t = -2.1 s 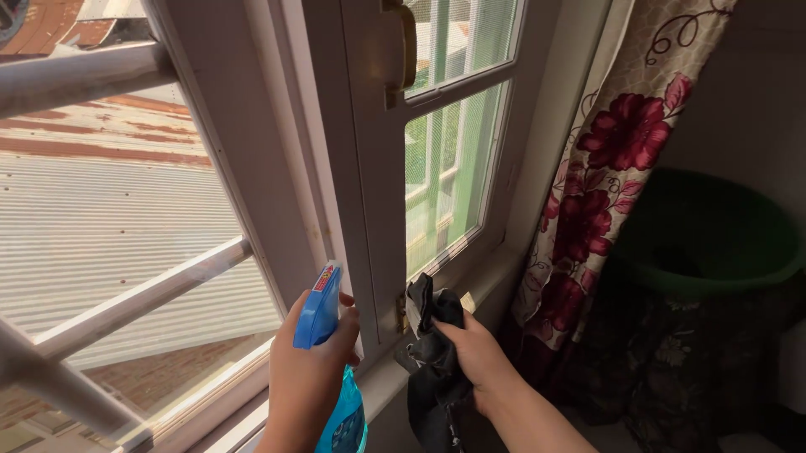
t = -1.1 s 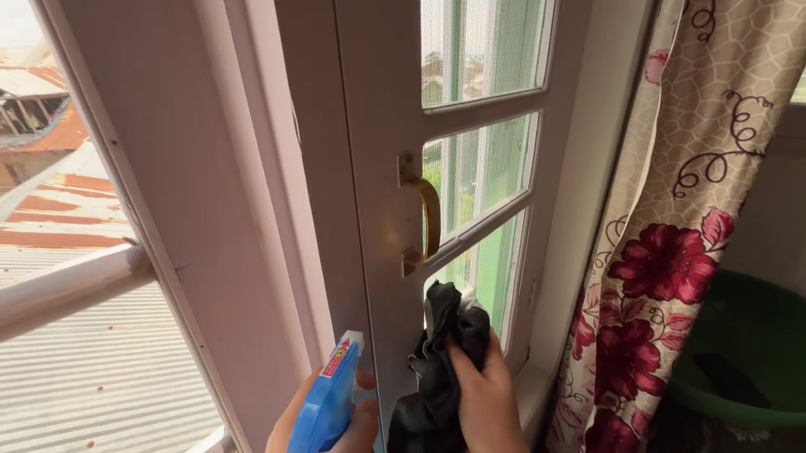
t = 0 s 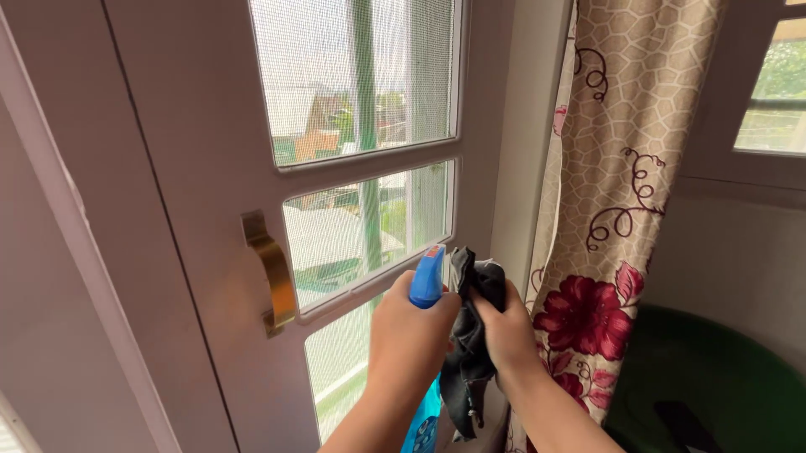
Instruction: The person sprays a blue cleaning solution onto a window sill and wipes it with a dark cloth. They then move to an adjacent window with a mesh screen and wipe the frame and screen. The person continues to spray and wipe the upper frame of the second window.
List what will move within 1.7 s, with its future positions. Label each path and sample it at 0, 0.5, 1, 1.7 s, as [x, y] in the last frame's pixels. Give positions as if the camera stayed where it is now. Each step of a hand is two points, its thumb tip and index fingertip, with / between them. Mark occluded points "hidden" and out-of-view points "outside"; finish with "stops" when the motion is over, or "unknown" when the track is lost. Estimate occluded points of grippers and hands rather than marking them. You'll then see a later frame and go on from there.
blue spray bottle: [426, 289] [432, 259] [406, 285] [303, 370]
dark cleaning cloth: [470, 327] [468, 301] [453, 270] [434, 262]
left hand: [448, 304]/[444, 303] [446, 245]/[439, 279] [420, 298]/[410, 306] [348, 369]/[353, 354]
right hand: [470, 286]/[474, 284] [473, 267]/[474, 265] [451, 245]/[460, 235] [432, 248]/[438, 229]

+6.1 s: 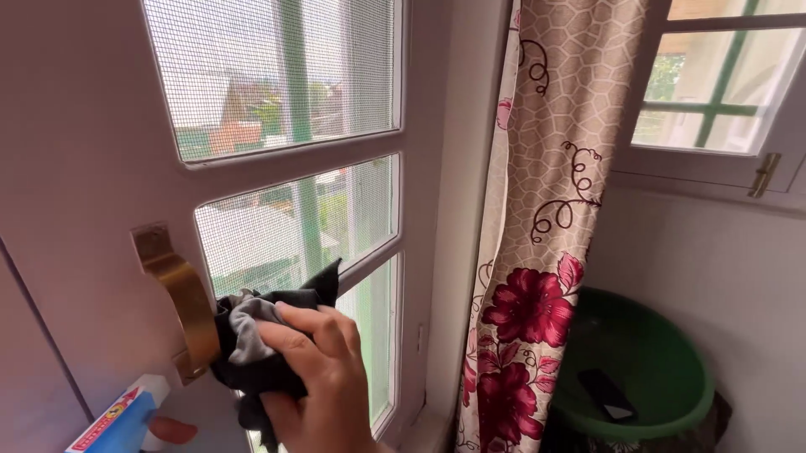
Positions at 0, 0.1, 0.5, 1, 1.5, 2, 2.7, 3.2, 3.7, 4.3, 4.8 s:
blue spray bottle: hidden [106, 438] outside outside outside outside outside [363, 410] [371, 419] [372, 405] [355, 437]
dark cleaning cloth: [262, 346] [270, 329] [365, 284] [344, 297] [248, 342] [361, 286] [405, 401] [402, 411] [405, 424] [401, 417] [342, 438]
right hand: [264, 375]/[255, 325] [300, 340]/[284, 302] [368, 257]/[378, 245] [339, 286]/[348, 264] [223, 364]/[254, 316] [361, 253]/[378, 247] [406, 365]/[413, 364] [399, 376]/[404, 376] [400, 390]/[403, 389] [397, 394]/[400, 390] outside/[354, 433]

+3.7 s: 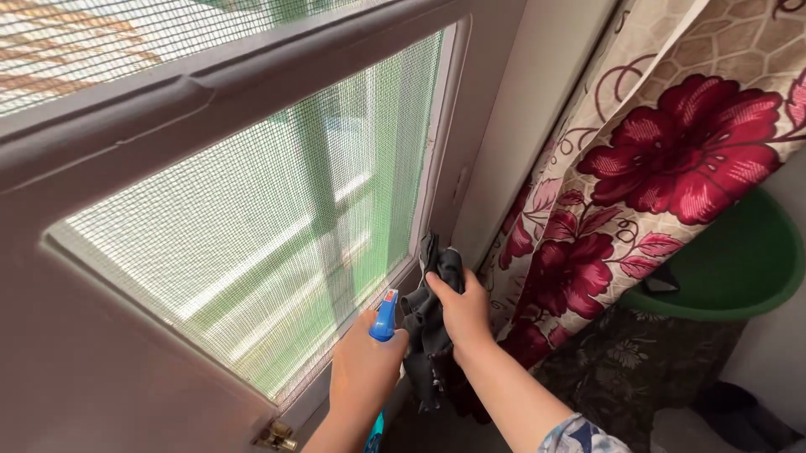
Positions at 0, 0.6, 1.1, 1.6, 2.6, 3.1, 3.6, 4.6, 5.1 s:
blue spray bottle: [383, 323] [388, 301] [358, 346] [305, 404] [239, 447] [241, 441] [223, 451] outside [261, 451]
dark cleaning cloth: [431, 317] [427, 303] [348, 321] [340, 332] [309, 383] [296, 403] [363, 310] [309, 384] [400, 294]
left hand: [395, 339]/[385, 347] [399, 313]/[389, 322] [371, 354]/[374, 357] [324, 407]/[324, 402] [260, 451]/[263, 440] [263, 447]/[263, 429] [248, 449]/[252, 437] outside/[266, 452] outside/[282, 440]
right hand: [431, 276]/[435, 273] [426, 276]/[431, 270] [370, 342]/[365, 317] [336, 348]/[344, 321] [328, 377]/[312, 349] [282, 425]/[273, 389] [359, 297]/[373, 274] [304, 391]/[319, 382] [393, 293]/[397, 274]

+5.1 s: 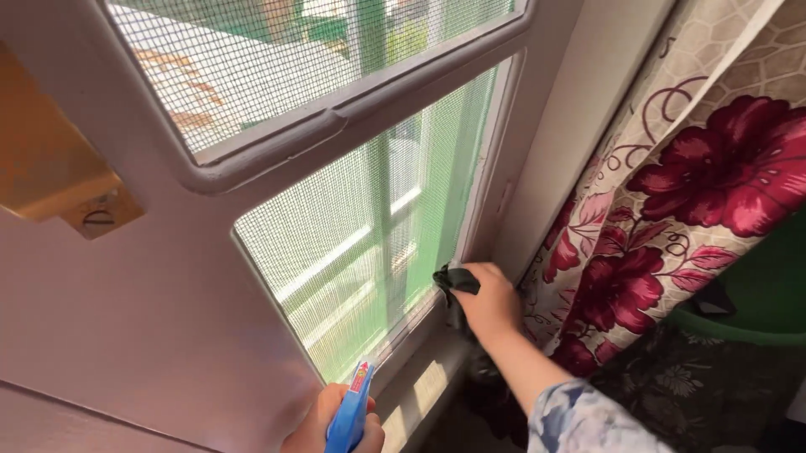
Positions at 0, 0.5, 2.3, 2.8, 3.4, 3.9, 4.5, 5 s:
blue spray bottle: [349, 419] [348, 407] hidden outside outside outside outside outside
dark cleaning cloth: [456, 294] [385, 362] outside outside outside outside outside outside
left hand: [371, 422]/[364, 412] [376, 406]/[376, 416] unknown
right hand: [450, 293]/[454, 276] [372, 413]/[350, 385] outside outside outside outside outside/[321, 451] outside/[300, 435]

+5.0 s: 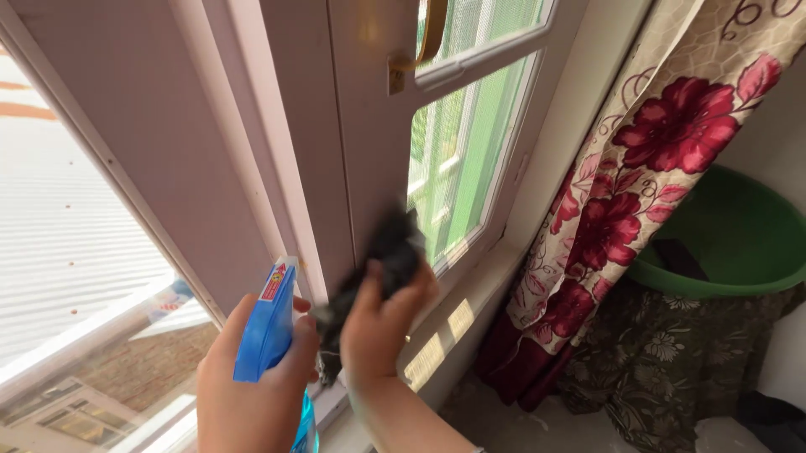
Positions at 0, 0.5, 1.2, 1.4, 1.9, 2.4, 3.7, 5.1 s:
blue spray bottle: [268, 337] [253, 305] [180, 225] [223, 206] [227, 154] [180, 140] [66, 20] outside
dark cleaning cloth: [380, 267] [379, 197] [368, 118] [387, 180] [345, 106] [364, 155] [322, 97] outside
left hand: [303, 322]/[312, 317] [300, 291]/[306, 279] [246, 218]/[259, 213] [278, 215]/[289, 218] [283, 164]/[303, 167] [254, 139]/[271, 143] [191, 29]/[216, 45] outside
right hand: [379, 269]/[415, 256] [372, 217]/[408, 184] [365, 135]/[407, 101] [393, 177]/[435, 162] [344, 153]/[374, 96] [355, 175]/[385, 136] [302, 135]/[354, 74] [261, 7]/outside

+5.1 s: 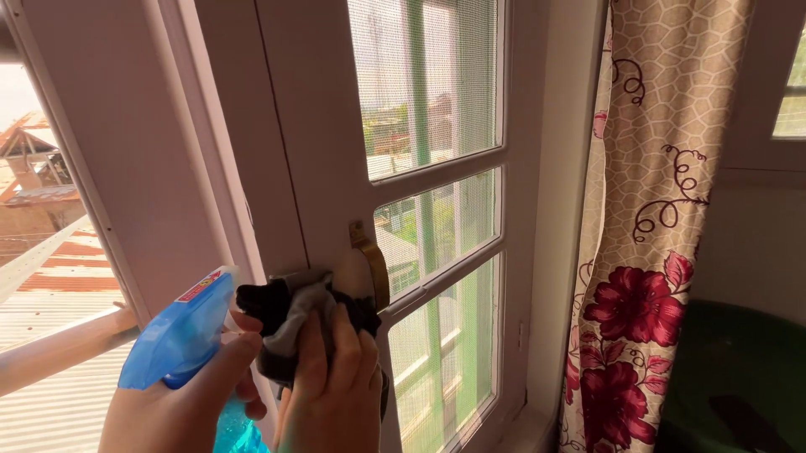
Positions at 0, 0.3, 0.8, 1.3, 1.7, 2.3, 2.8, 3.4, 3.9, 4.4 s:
blue spray bottle: [186, 350] [161, 332] [155, 297] [150, 270] [153, 273] [149, 260] [122, 220] [134, 147] [92, 145] [23, 136]
dark cleaning cloth: [302, 321] [288, 262] [309, 320] [271, 237] [291, 102] [270, 79] [280, 119] [300, 169] [261, 53] [251, 135]
left hand: [255, 339]/[258, 336] [229, 313]/[238, 309] [220, 281]/[229, 287] [208, 254]/[210, 282] [215, 252]/[226, 254] [206, 234]/[220, 237] [192, 208]/[200, 210] [192, 93]/[191, 126] [155, 76]/[166, 99] [108, 80]/[116, 125]
right hand: [296, 347]/[315, 309] [294, 298]/[306, 248] [320, 331]/[322, 297] [289, 274]/[288, 207] [325, 159]/[301, 88] [318, 127]/[278, 52] [326, 158]/[281, 92] [308, 219]/[274, 155] [280, 103]/[238, 19] [247, 205]/[206, 112]

